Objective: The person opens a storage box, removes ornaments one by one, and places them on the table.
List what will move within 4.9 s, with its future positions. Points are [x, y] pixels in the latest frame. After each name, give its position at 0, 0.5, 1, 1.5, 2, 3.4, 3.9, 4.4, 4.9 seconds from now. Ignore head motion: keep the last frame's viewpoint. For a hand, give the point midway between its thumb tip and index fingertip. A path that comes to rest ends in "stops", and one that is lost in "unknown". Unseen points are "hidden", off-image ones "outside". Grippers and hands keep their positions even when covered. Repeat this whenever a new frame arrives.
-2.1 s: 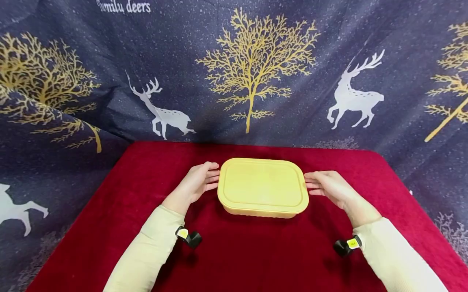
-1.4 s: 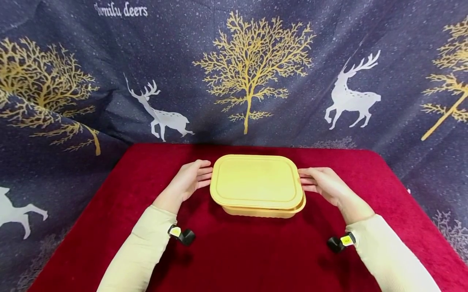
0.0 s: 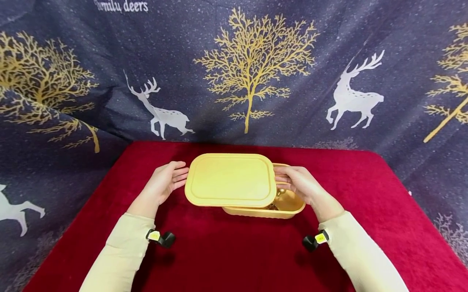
yellow plastic lid: [230, 179] [222, 179] [213, 182] [208, 183] [202, 183] [179, 187] [169, 191] [161, 196] [162, 202]
left hand: [181, 164] [173, 164] [164, 166] [159, 167] [154, 168] [132, 172] [124, 175] [118, 181] [122, 186]
right hand: [274, 170] [267, 169] [259, 171] [254, 174] [247, 173] [225, 178] [211, 183] [195, 195] [189, 204]

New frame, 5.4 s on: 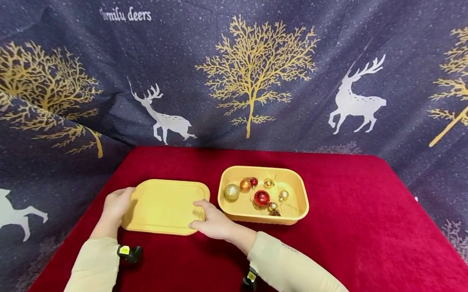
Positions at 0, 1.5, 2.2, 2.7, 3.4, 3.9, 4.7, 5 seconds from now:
large shiny red ball ornament: [262, 198] [262, 198] [262, 198] [261, 198] [261, 196] [262, 196] [270, 192] [275, 190]
left hand: [130, 191] [203, 183] [220, 186] stops
right hand: [189, 214] [227, 198] [252, 193] [258, 193] [259, 198] [260, 196] [268, 192] [274, 189]

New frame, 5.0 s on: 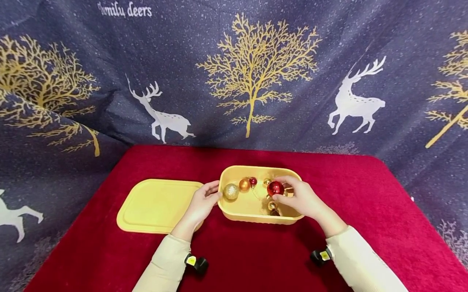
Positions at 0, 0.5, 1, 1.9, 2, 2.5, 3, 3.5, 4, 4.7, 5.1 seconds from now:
large shiny red ball ornament: [275, 190] [286, 185] [301, 182] [321, 183] [323, 184] [329, 188] [333, 191] [334, 194] [331, 192] [328, 188] [328, 188]
right hand: [274, 189] [286, 185] [302, 182] [322, 183] [323, 183] [330, 188] [335, 191] [334, 194] [333, 192] [328, 187] [318, 187]

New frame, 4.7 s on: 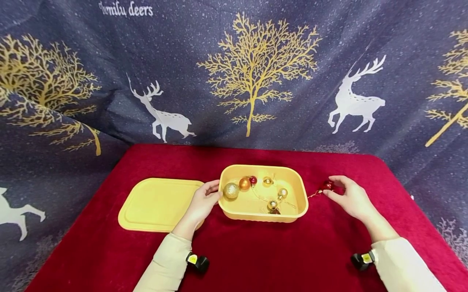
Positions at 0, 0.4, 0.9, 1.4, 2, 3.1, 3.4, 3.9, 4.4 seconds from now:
right hand: [328, 186] [319, 185] [306, 187] [296, 189] [281, 193] [270, 202] stops

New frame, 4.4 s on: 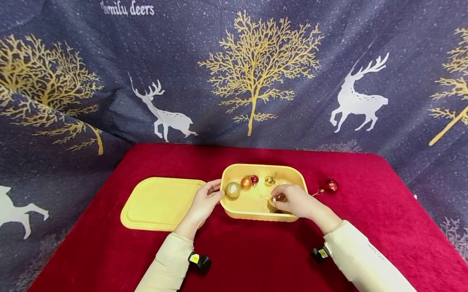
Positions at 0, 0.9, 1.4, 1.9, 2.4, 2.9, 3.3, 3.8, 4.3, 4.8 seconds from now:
small gold ball ornament: [275, 200] [287, 186] [298, 184] [309, 183] [325, 185] [338, 185] [344, 187] [345, 190] [341, 190] [341, 191]
right hand: [273, 202] [287, 188] [299, 185] [309, 184] [326, 185] [339, 186] [345, 187] [347, 190] [344, 188] [329, 182]

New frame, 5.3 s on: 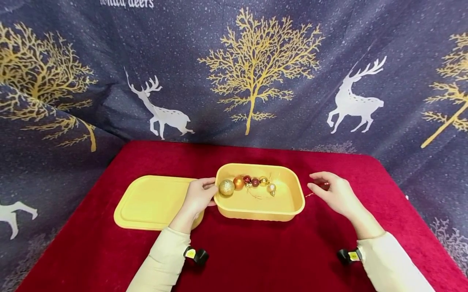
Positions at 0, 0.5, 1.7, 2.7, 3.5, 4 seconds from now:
small gold ball ornament: [271, 188] [271, 188] [271, 188] [277, 189] [281, 189] [285, 188]
right hand: [309, 183] [294, 183] [272, 185] [273, 194] [272, 189] [277, 186]

